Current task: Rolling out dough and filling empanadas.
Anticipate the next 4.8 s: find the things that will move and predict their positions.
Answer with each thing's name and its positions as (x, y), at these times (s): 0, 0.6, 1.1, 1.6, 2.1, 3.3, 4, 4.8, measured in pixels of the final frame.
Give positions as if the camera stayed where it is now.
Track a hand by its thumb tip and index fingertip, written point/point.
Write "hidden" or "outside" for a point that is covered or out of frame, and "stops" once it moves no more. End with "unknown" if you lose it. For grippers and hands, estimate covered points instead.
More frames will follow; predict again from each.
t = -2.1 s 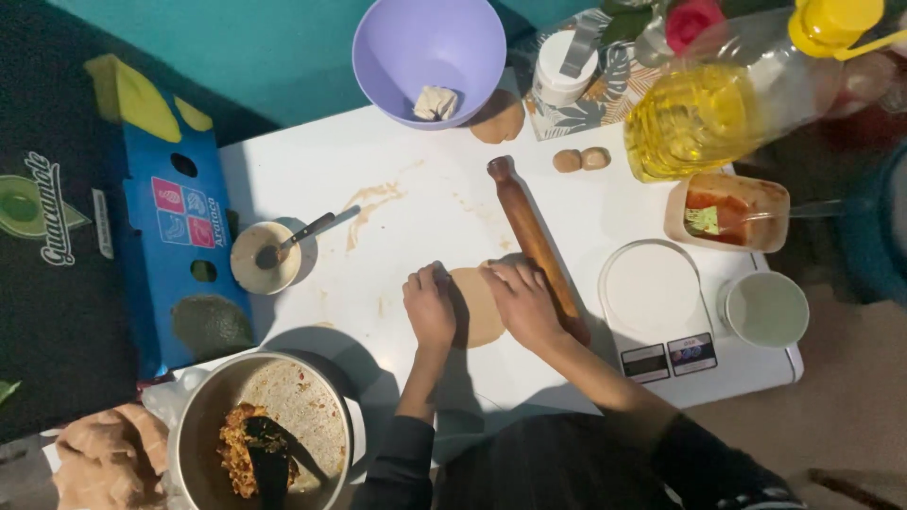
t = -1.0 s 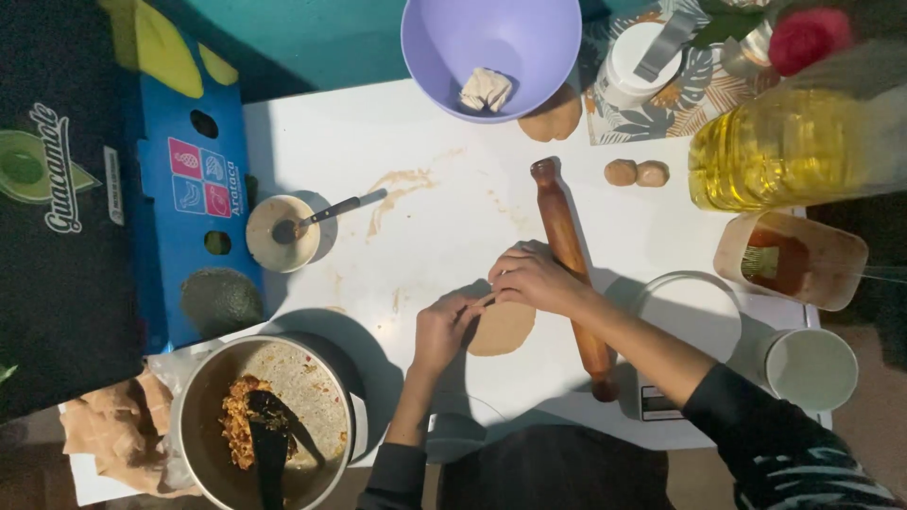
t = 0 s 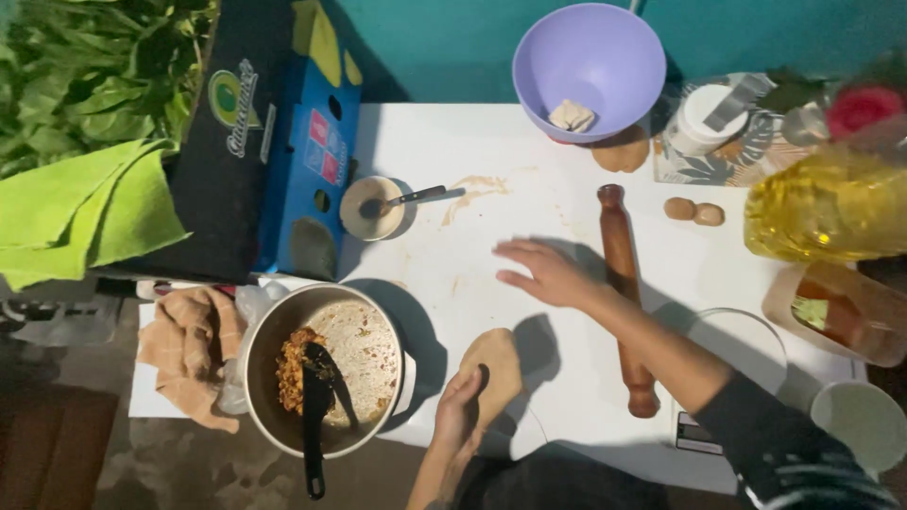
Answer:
wooden rolling pin: (625, 295) (625, 295) (625, 295) (625, 295) (639, 243) (656, 313) (603, 371) (587, 334)
flat dough disc: (492, 371) (457, 365) (454, 266) (519, 202) (539, 197) stops
left hand: (474, 371)/(489, 359) (431, 368)/(452, 359) (444, 262)/(449, 253) (507, 192)/(507, 185) (526, 233)/(510, 204) (605, 402)/(591, 352) (541, 374)/(555, 344) (532, 325)/(519, 289)
right hand: (501, 277)/(496, 253) (483, 258)/(475, 212) (508, 273)/(515, 241) (542, 192)/(536, 187) (609, 210)/(626, 186) (644, 358)/(667, 327) (648, 396)/(642, 356) (627, 333)/(644, 289)

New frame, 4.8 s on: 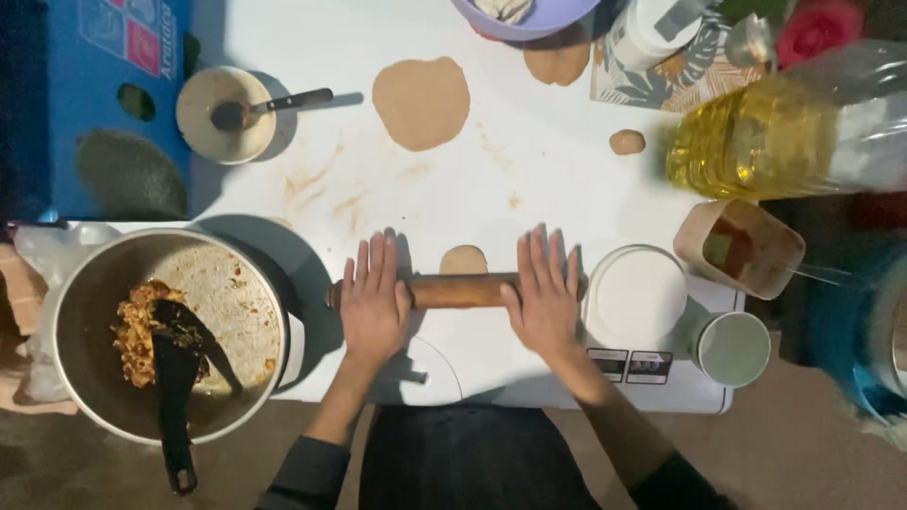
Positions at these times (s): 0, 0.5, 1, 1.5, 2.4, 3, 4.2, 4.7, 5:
wooden rolling pin: (458, 290) (455, 290) (457, 237) (451, 321) (397, 403) (449, 312) (444, 318) (441, 276) (433, 312)
piece of brown dough: (463, 269) (463, 269) (463, 269) (463, 269) (458, 312) (454, 295) stops
left hand: (399, 275)/(384, 230) (401, 280)/(382, 231) (400, 195)/(373, 149) (396, 356)/(389, 321) (340, 496)/(314, 462) (384, 332)/(390, 304) (396, 324)/(393, 284) (392, 271)/(388, 225) (382, 315)/(378, 273)
right hand: (503, 284)/(526, 236) (500, 278)/(526, 230) (512, 190)/(543, 148) (497, 327)/(511, 284) (483, 323)/(487, 310) (503, 348)/(515, 309) (475, 352)/(511, 309) (479, 289)/(508, 247) (463, 337)/(492, 291)

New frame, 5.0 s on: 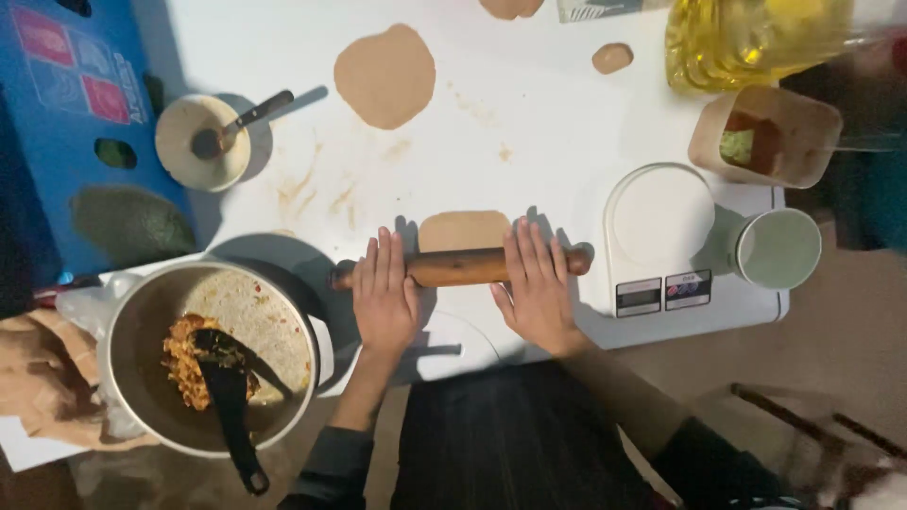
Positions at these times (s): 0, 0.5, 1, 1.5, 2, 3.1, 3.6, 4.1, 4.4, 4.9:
wooden rolling pin: (461, 266) (464, 205) (461, 223) (472, 246) (467, 238) (555, 170) stops
left hand: (408, 277)/(393, 236) (412, 155)/(394, 106) (412, 186)/(392, 138) (432, 238)/(424, 198) (424, 246)/(407, 202) (428, 225)/(420, 206) (430, 218)/(426, 214) (441, 219)/(431, 213) (442, 217)/(434, 211) (453, 226)/(443, 220)
right hand: (492, 282)/(511, 229) (505, 151)/(528, 98) (497, 191)/(524, 135) (510, 249)/(522, 200) (504, 258)/(517, 207) (555, 242)/(599, 193) (495, 219)/(495, 210) (493, 219)/(498, 200) (492, 218)/(495, 211) (489, 230)/(488, 222)

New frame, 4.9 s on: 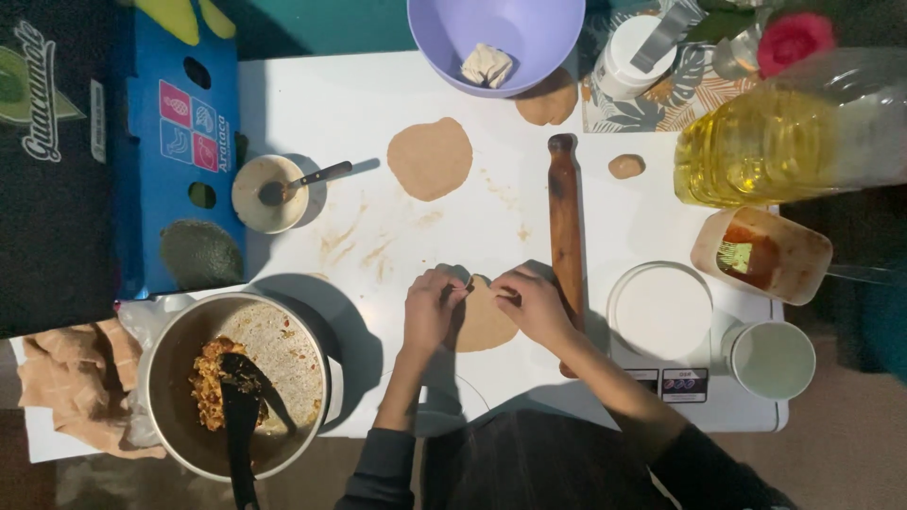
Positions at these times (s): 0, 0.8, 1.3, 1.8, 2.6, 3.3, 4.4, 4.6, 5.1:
piece of brown dough: (480, 315) (485, 341) (458, 395) (439, 376) (412, 264) (360, 152) (384, 193) stops
piece of brown dough: (626, 166) (626, 166) (626, 166) (626, 166) (626, 166) (626, 166) (499, 303) (499, 301) (500, 294)
left hand: (463, 292)/(455, 286) (465, 354)/(465, 344) (439, 391)/(413, 325) (445, 389)/(396, 305) (406, 266)/(408, 262) (341, 157)/(333, 155) (420, 348)/(408, 320) (407, 377)/(399, 351) (415, 398)/(407, 360)
right hand: (494, 299)/(493, 291) (511, 342)/(511, 337) (483, 388)/(476, 330) (456, 378)/(450, 361) (441, 279)/(440, 270) (374, 150)/(381, 140) (489, 319)/(494, 296) (462, 320)/(480, 285) (439, 302)/(466, 242)

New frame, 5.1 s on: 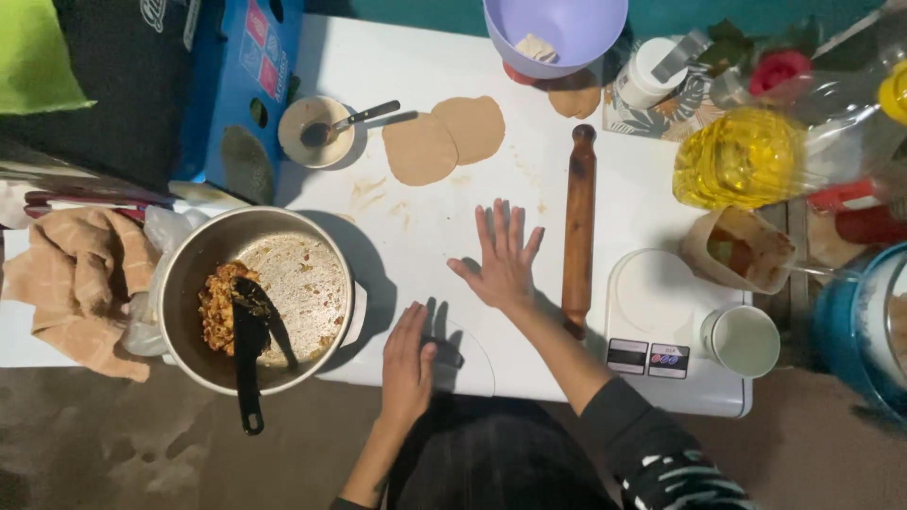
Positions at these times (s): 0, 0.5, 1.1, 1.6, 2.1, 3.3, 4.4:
wooden rolling pin: (578, 234) (578, 234) (581, 217) (508, 289) (501, 263) (504, 286) (487, 339)
piece of brown dough: (501, 268) (502, 261) (514, 250) (518, 256) stops
left hand: (430, 340)/(419, 308) (487, 304)/(482, 270) (507, 279)/(520, 253) (464, 310)/(468, 277) (460, 257)/(440, 226) (472, 307)/(460, 269) (452, 379)/(430, 348)
right hand: (450, 262)/(483, 209) (521, 220)/(523, 218) (565, 253)/(595, 249) (558, 297)/(554, 261) (531, 222)/(540, 179) (549, 311)/(563, 264) (600, 283)/(614, 247)

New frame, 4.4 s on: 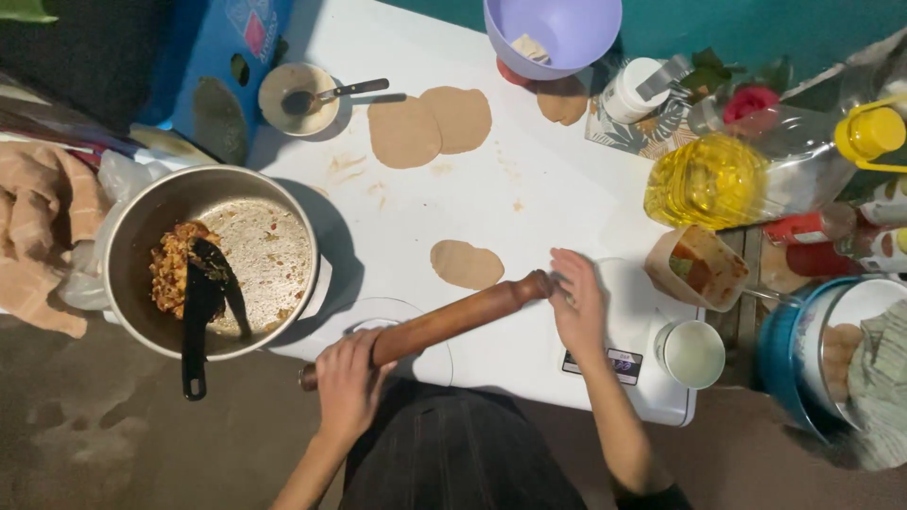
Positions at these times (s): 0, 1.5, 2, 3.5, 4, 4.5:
wooden rolling pin: (432, 329) (444, 286) (430, 280) (431, 243) (435, 260) (429, 271)
left hand: (391, 362)/(373, 327) (409, 280)/(416, 239) (400, 267)/(404, 222) (411, 196)/(407, 157) (411, 233)/(405, 190) (397, 254)/(398, 218)
right hand: (546, 283)/(563, 251) (468, 305)/(497, 268) (454, 297)/(484, 261) (474, 223)/(498, 192) (465, 260)/(496, 224) (460, 277)/(487, 241)

